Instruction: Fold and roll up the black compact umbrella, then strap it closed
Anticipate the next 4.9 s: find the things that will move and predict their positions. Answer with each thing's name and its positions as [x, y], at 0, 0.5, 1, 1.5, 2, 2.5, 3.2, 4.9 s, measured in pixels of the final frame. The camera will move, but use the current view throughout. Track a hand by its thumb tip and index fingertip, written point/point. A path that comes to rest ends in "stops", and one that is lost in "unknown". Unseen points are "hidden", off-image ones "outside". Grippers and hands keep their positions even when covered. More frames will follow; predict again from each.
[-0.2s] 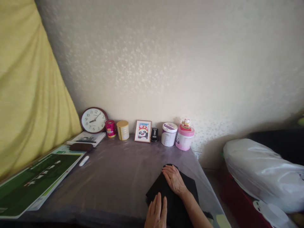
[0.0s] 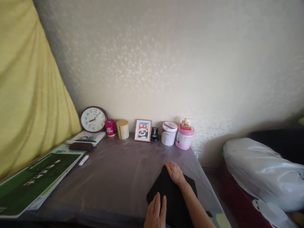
left hand: [156, 212]/[166, 197] [158, 222]/[163, 197] outside/[161, 196] [157, 225]/[162, 199] [158, 220]/[159, 201] [162, 220]/[164, 196] [156, 218]/[162, 195] [160, 226]/[162, 200]
right hand: [168, 166]/[164, 166] [196, 185]/[195, 182] unknown

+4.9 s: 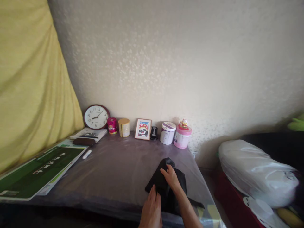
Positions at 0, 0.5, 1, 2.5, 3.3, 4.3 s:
left hand: [156, 214]/[159, 192] [158, 205]/[161, 194] [159, 209]/[161, 189] [153, 212]/[158, 186] [154, 214]/[158, 187] [154, 211]/[154, 191]
right hand: [162, 169]/[163, 164] [159, 170]/[157, 175] [156, 179]/[152, 181] [187, 181]/[184, 183] [183, 170]/[181, 176] [162, 164]/[161, 165]

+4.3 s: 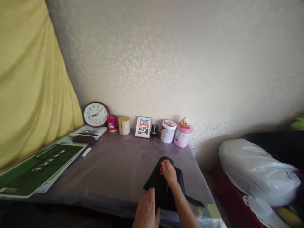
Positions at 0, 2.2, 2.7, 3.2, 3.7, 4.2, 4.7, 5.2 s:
black compact umbrella: [166, 185] [178, 184] [166, 182] [171, 185] [172, 188] [170, 186] stops
left hand: [154, 209]/[154, 189] [155, 195]/[158, 178] [154, 202]/[156, 182] [156, 208]/[156, 179] [158, 211]/[154, 181] [159, 213]/[156, 182] [160, 213]/[161, 191] [155, 202]/[163, 187]

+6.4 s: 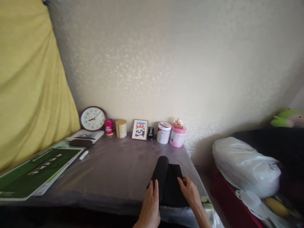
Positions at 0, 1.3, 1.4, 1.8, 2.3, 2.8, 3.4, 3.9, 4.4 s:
left hand: [151, 211]/[156, 181] [154, 212]/[155, 185] [154, 211]/[154, 185] [161, 206]/[160, 183] [153, 204]/[159, 182] [153, 206]/[156, 181] [152, 210]/[156, 181] stops
right hand: [180, 178]/[181, 178] [157, 164]/[158, 163] [156, 165]/[156, 165] [153, 170]/[150, 172] [157, 168]/[154, 168] [171, 160]/[169, 157] [178, 176]/[178, 177] [164, 165]/[163, 167] [157, 167]/[157, 166]

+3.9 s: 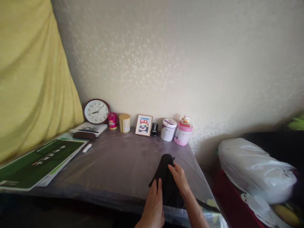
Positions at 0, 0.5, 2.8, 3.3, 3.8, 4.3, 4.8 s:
left hand: [156, 212]/[159, 181] [157, 210]/[159, 185] [156, 193]/[155, 171] [156, 192]/[155, 177] [158, 204]/[155, 177] [158, 206]/[155, 177] [159, 209]/[155, 179]
right hand: [169, 165]/[168, 167] [161, 166]/[161, 165] [190, 173]/[186, 172] unknown

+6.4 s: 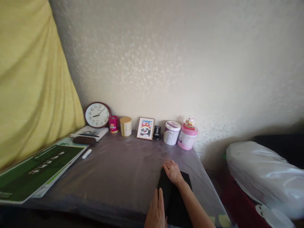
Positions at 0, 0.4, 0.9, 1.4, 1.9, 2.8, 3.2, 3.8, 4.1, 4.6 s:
left hand: [161, 220]/[160, 190] [161, 219]/[161, 190] outside/[160, 190] outside/[160, 192] [159, 226]/[156, 191] [163, 220]/[162, 192] [162, 221]/[160, 192] [163, 220]/[160, 191] [162, 227]/[160, 191] [159, 227]/[159, 191]
right hand: [164, 165]/[161, 169] [193, 171]/[190, 174] [186, 188]/[186, 185] [167, 175]/[166, 173] [162, 178]/[160, 183] [161, 184]/[157, 186] [162, 173]/[158, 176] [190, 171]/[186, 172] [188, 185]/[186, 186] [175, 177]/[174, 175]

